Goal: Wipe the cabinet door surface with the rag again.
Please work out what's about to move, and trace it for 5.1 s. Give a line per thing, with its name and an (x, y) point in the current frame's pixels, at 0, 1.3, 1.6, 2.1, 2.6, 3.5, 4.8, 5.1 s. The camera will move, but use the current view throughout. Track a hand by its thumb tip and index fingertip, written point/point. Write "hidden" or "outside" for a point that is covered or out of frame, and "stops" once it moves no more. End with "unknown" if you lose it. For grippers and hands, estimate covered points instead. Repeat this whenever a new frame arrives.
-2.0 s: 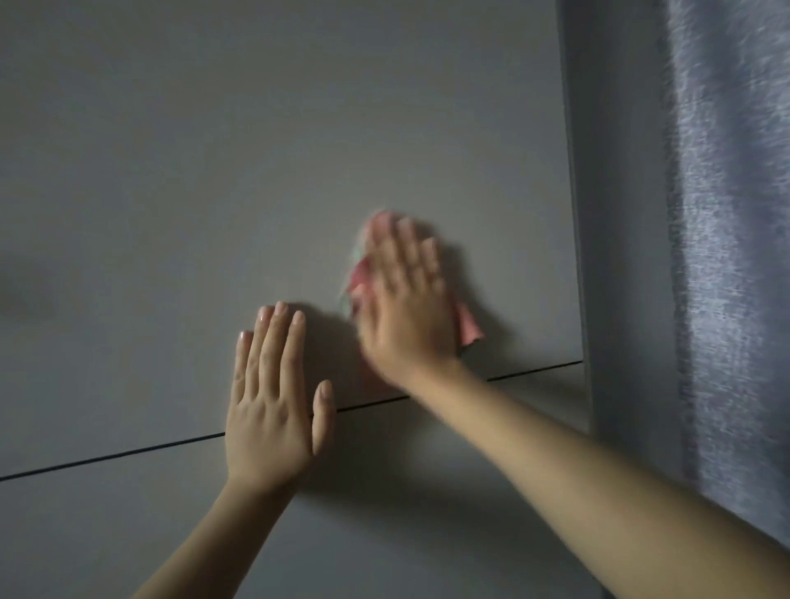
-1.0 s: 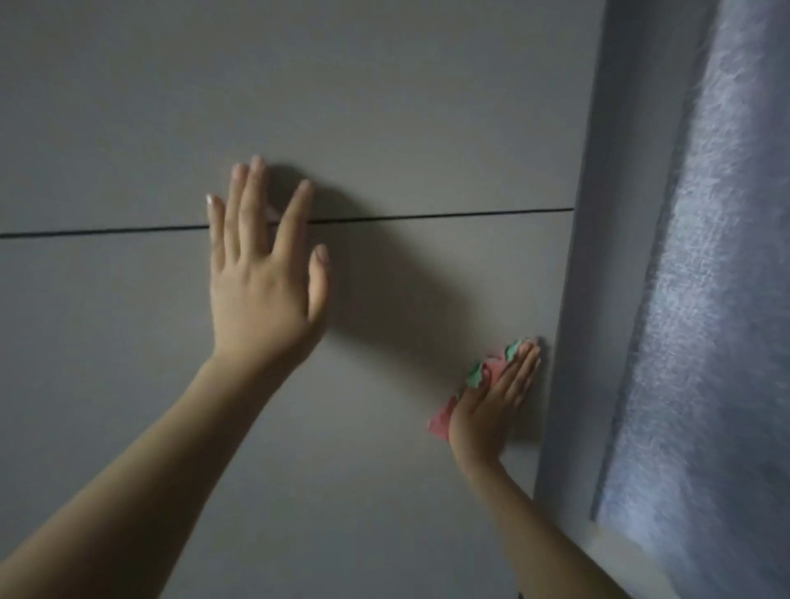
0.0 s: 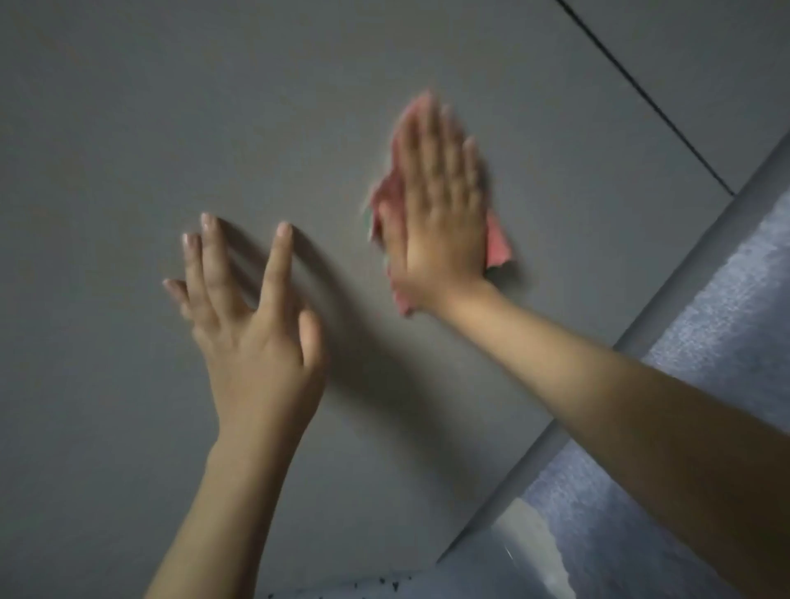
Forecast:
pink and green rag: (432, 210) (142, 383) (46, 171) (147, 336) (94, 464) outside outside (68, 476)
left hand: (292, 304)/(278, 220) outside outside outside outside outside outside outside
right hand: (380, 196)/(404, 129) (105, 422)/(62, 390) outside (100, 350)/(25, 307) (58, 501)/outside outside outside (18, 526)/outside

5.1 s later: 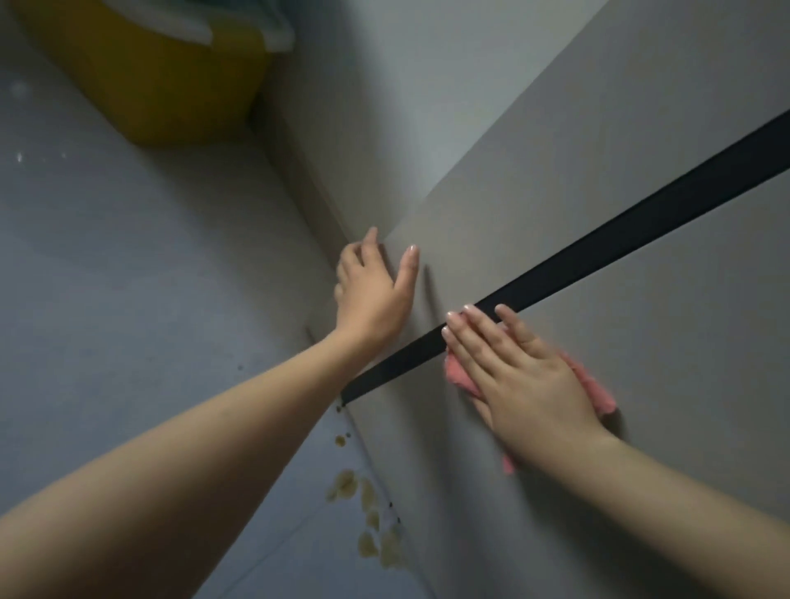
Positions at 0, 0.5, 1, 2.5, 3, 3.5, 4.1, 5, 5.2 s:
pink and green rag: (521, 389) (493, 413) (455, 439) hidden hidden (364, 336) (397, 376) (438, 520) (465, 554)
left hand: (410, 246)/(374, 227) (446, 166)/(419, 223) (440, 167)/(414, 220) unknown
right hand: (466, 386)/(448, 323) (462, 428)/(447, 421) (408, 449)/(378, 409) unknown

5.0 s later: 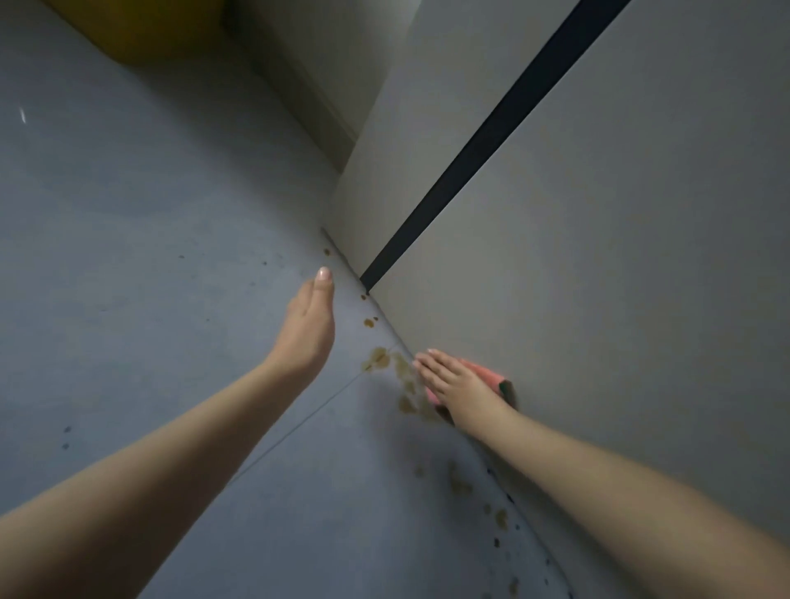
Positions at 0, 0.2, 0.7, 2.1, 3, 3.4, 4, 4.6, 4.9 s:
pink and green rag: (469, 383) (496, 406) (581, 507) hidden hidden outside outside outside (683, 478)
left hand: (319, 270)/(325, 272) (324, 275)/(331, 278) (416, 337)/(413, 336) (476, 417)/(474, 417) (538, 454)/(532, 453) (559, 479)/(553, 478) (670, 477)/(643, 473) (622, 383)/(589, 384) (611, 337)/(569, 330)
right hand: (441, 398)/(413, 370) (465, 415)/(432, 383) (559, 518)/(522, 480) unknown

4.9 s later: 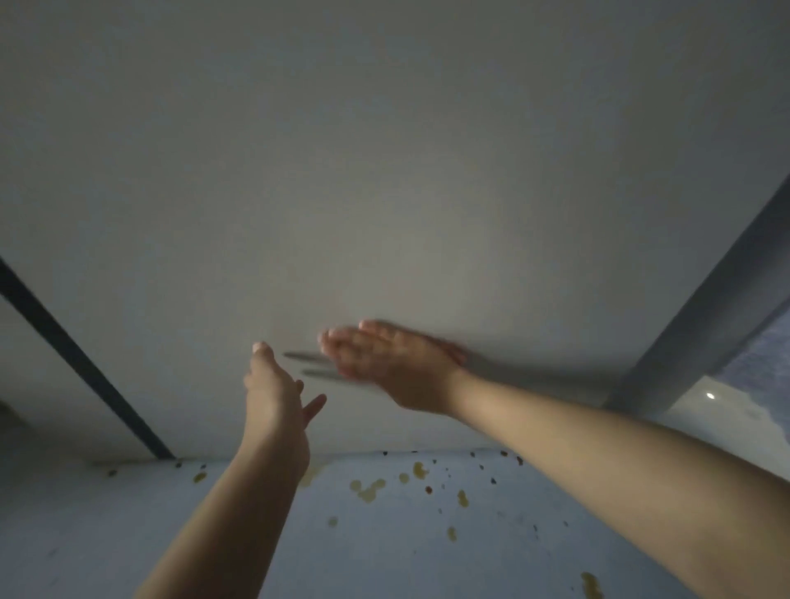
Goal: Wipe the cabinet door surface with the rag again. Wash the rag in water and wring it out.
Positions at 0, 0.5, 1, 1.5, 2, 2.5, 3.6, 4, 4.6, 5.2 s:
pink and green rag: (401, 354) (339, 215) (421, 320) (599, 265) (526, 354) (206, 426) hidden outside outside outside
left hand: (257, 347)/(263, 355) (206, 338)/(224, 343) (250, 353)/(261, 359) (387, 313)/(387, 327) (427, 341)/(447, 344) (191, 404)/(220, 429) unknown
right hand: (376, 360)/(335, 341) (316, 198)/(319, 126) (418, 304)/(392, 255) (630, 225)/(713, 207) (540, 317)/(542, 281) (182, 368)/(171, 382) unknown

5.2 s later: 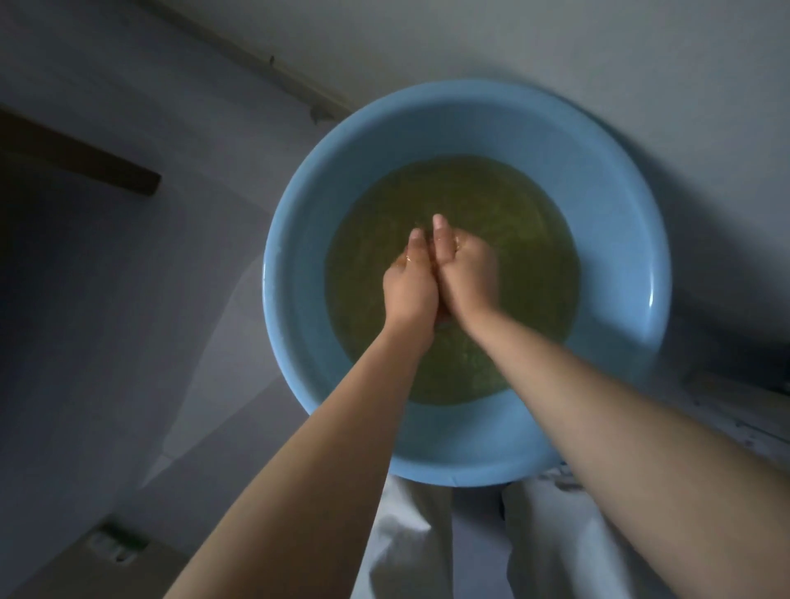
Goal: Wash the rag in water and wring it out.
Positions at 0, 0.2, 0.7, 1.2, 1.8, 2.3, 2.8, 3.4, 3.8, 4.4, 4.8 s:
pink and green rag: (436, 282) (441, 283) (427, 284) (447, 293) (432, 266) (450, 304) (421, 303) (453, 276) (442, 283) (448, 284) (456, 295)
left hand: (414, 232)/(442, 250) (403, 240)/(436, 265) (406, 224)/(436, 257) (382, 249)/(404, 269) (414, 238)/(453, 268) (397, 273)/(398, 285) (370, 266)/(384, 277) (425, 234)/(480, 268) (449, 246)/(438, 275) (424, 248)/(445, 241) (442, 261)/(461, 262)
right hand: (434, 216)/(425, 256) (467, 230)/(451, 262) (442, 222)/(424, 255) (499, 231)/(478, 265) (446, 220)/(423, 258) (492, 263)/(489, 260) (418, 320)/(433, 287) (441, 277)/(431, 271) (464, 241)/(433, 268) (456, 241)/(449, 265) (464, 233)/(445, 279)

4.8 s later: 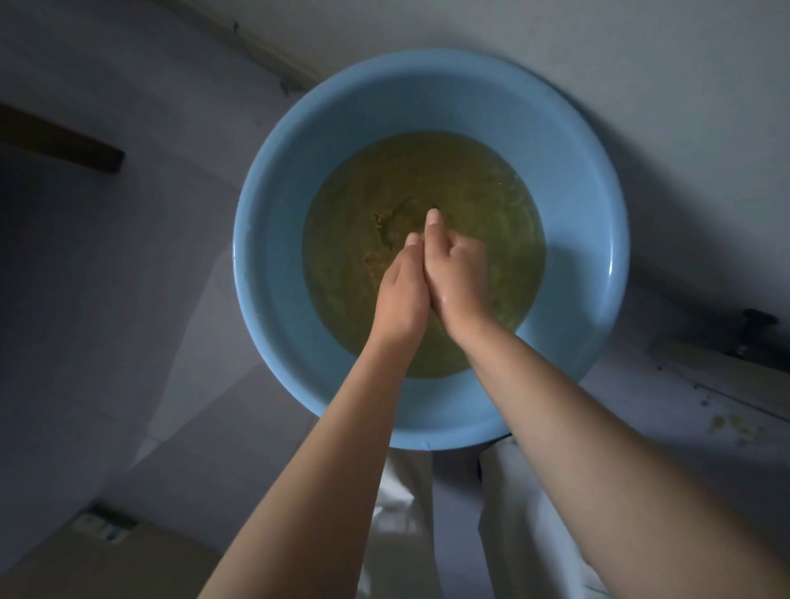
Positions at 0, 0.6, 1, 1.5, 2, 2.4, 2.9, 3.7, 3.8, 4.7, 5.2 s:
pink and green rag: (427, 269) (435, 269) (427, 259) (423, 262) (444, 237) hidden hidden hidden hidden hidden hidden
left hand: (412, 236)/(432, 237) (416, 236)/(455, 235) (399, 219)/(421, 242) (395, 226)/(419, 261) (429, 203)/(426, 211) unknown
right hand: (433, 208)/(416, 253) (448, 208)/(416, 245) (434, 219)/(431, 239) (430, 204)/(408, 243) (462, 200)/(449, 199) unknown

